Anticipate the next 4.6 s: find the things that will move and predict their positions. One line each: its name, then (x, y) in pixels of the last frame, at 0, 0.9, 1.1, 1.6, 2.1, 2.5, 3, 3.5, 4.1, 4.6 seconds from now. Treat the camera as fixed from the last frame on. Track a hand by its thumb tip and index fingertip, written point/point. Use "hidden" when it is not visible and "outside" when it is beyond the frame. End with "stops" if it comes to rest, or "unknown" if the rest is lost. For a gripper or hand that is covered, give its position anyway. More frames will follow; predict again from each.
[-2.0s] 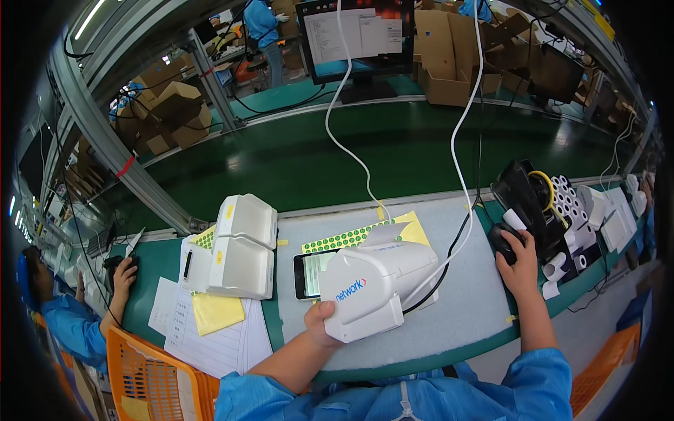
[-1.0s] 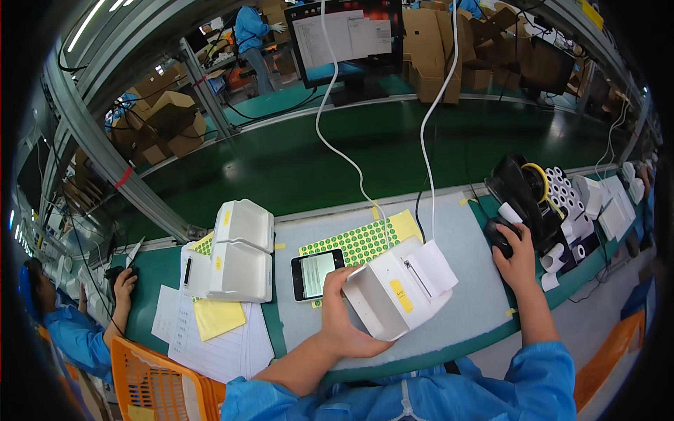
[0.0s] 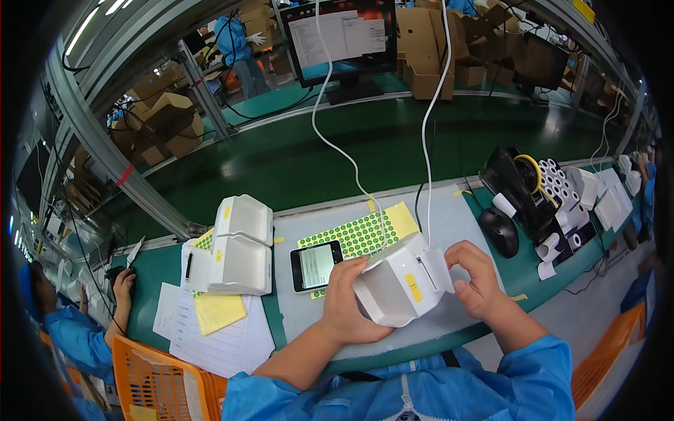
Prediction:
right hand: (449, 288)/(447, 267) (451, 266)/(449, 273) (467, 247)/(468, 239) (488, 237)/(494, 214) (492, 241)/(493, 219) (492, 241)/(494, 220) (493, 241)/(494, 220) (493, 241)/(494, 220) (493, 242)/(496, 219) (454, 272)/(455, 250)

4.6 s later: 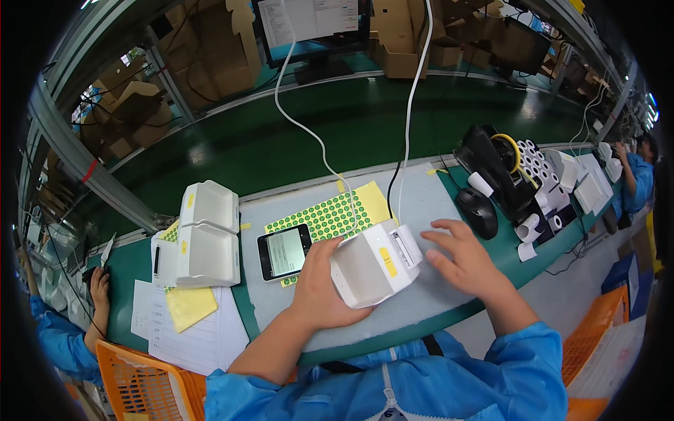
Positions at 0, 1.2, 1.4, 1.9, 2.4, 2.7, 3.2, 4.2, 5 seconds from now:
white receipt printer with logo: (376, 264) (394, 262) (397, 260) (403, 252) (401, 262) (401, 264) (404, 263) (398, 260) (396, 266)
left hand: (369, 299)/(341, 238) (380, 295)/(358, 235) (378, 297)/(361, 234) (380, 290)/(367, 233) (388, 298)/(372, 242) (391, 299)/(373, 243) (384, 294)/(378, 241) stops
right hand: (431, 254)/(431, 231) (417, 238)/(427, 187) (422, 234)/(426, 189) (432, 228)/(429, 191) (423, 249)/(429, 204) (424, 253)/(423, 223) (423, 249)/(418, 226) (418, 251)/(397, 248) (414, 259)/(408, 272)

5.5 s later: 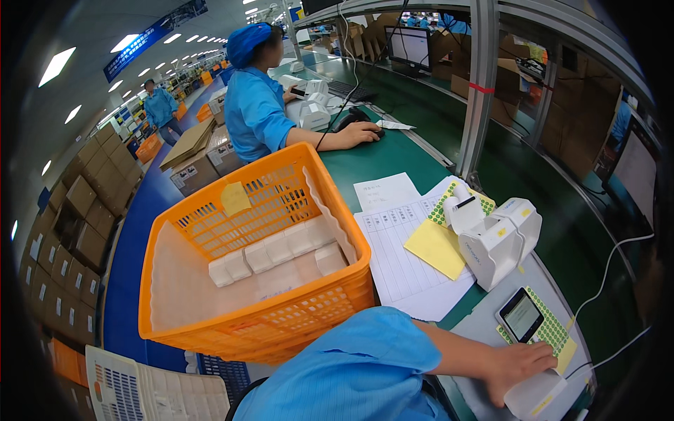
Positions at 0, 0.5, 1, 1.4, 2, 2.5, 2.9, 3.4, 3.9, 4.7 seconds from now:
white receipt printer with logo: (535, 394) (535, 393) (549, 374) (549, 378) (525, 401) (530, 405) (527, 410) (519, 408) (534, 407) (518, 401)
left hand: (499, 397)/(549, 364) (500, 398)/(549, 365) (519, 396)/(552, 339) (533, 392)/(553, 345) (492, 410)/(546, 362) (496, 419)/(555, 377) (499, 414)/(560, 388) (488, 407)/(535, 400) (483, 420)/(514, 402) outside/(537, 399)
right hand: (542, 418)/outside (571, 398)/(567, 400) (564, 405)/(565, 404) (554, 404)/(553, 395) (574, 395)/(591, 388) outside/(554, 395) outside/(547, 390) outside/(550, 388) outside/(568, 383) outside/(563, 384)

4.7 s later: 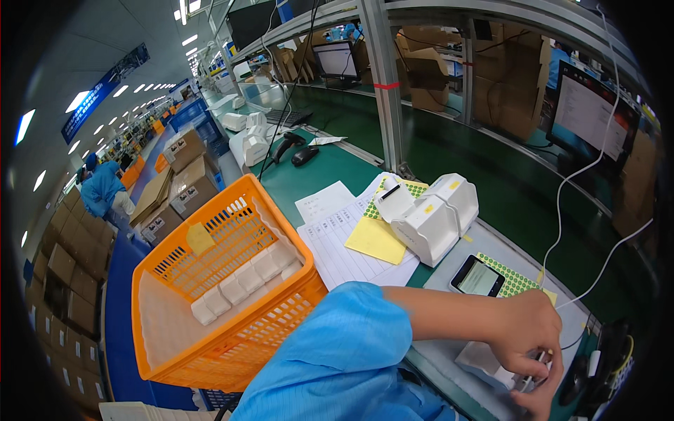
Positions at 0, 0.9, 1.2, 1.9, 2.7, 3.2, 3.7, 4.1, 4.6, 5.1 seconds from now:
white receipt printer with logo: (503, 364) (492, 316) (350, 164) (350, 170) (363, 171) stops
white receipt printer with open lid: (423, 226) (423, 226) (423, 226) (423, 226) (424, 227) (394, 229) (502, 327) (505, 330) (513, 327) (493, 328)
small white paper roll: hidden hidden (546, 351) (543, 362) (530, 360) (536, 368) (565, 403) hidden hidden hidden
left hand: (512, 384)/(525, 358) (456, 342)/(481, 268) (352, 189)/(320, 155) (342, 184)/(326, 157) (413, 225)/(397, 210) (373, 227)/(375, 211) (483, 330)/(506, 316) (499, 320)/(515, 321) (506, 359)/(542, 296) (473, 344)/(523, 299)
right hand: (511, 395)/(558, 337) (530, 364)/(547, 340) (535, 356)/(547, 343) (529, 356)/(538, 348) (517, 354)/(526, 345) (529, 370)/(539, 364) unknown

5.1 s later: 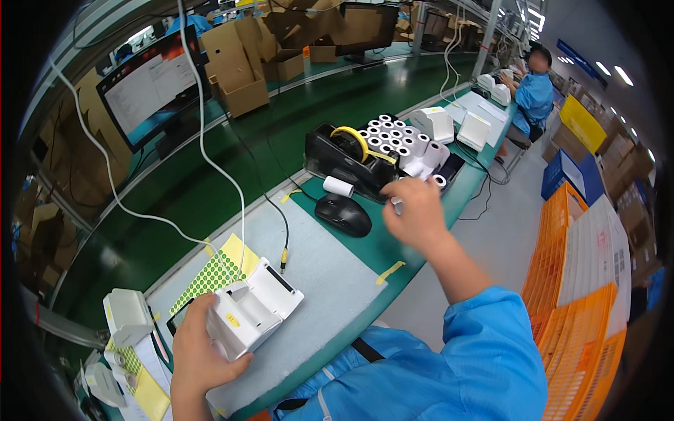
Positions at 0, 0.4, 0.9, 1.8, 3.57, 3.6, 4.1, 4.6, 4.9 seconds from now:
white receipt printer with logo: (104, 383) (104, 383) (104, 376) (268, 330) (535, 169) (535, 169) (536, 170) (530, 154) (520, 156)
left hand: (244, 356)/(208, 295) (132, 355)/(106, 339) (118, 386)/(119, 394) (246, 377)/(241, 380) (289, 396)/(296, 381) (289, 396)/(296, 380) (279, 391)/(297, 379) stops
right hand: (389, 206)/(386, 195) (352, 250)/(349, 246) (348, 244)/(345, 242) (312, 363)/(278, 294) (533, 164)/(548, 198) (533, 164)/(547, 198) (535, 165)/(548, 200) (525, 149)/(545, 173) (519, 152)/(539, 171)

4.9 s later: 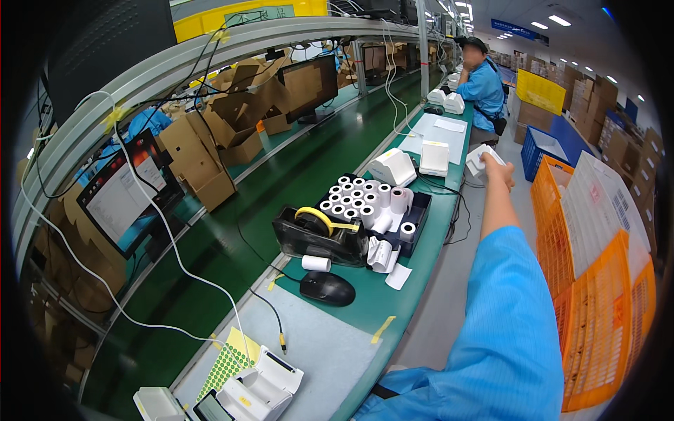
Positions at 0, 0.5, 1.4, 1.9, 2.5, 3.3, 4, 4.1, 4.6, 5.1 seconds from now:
white receipt printer with logo: (483, 160) (480, 158) (476, 162) (467, 187) (454, 184) stops
right hand: (481, 157)/(507, 164) (479, 157)/(506, 160) (473, 159)/(501, 160) (456, 186)/(485, 196) (438, 187)/(470, 182) stops

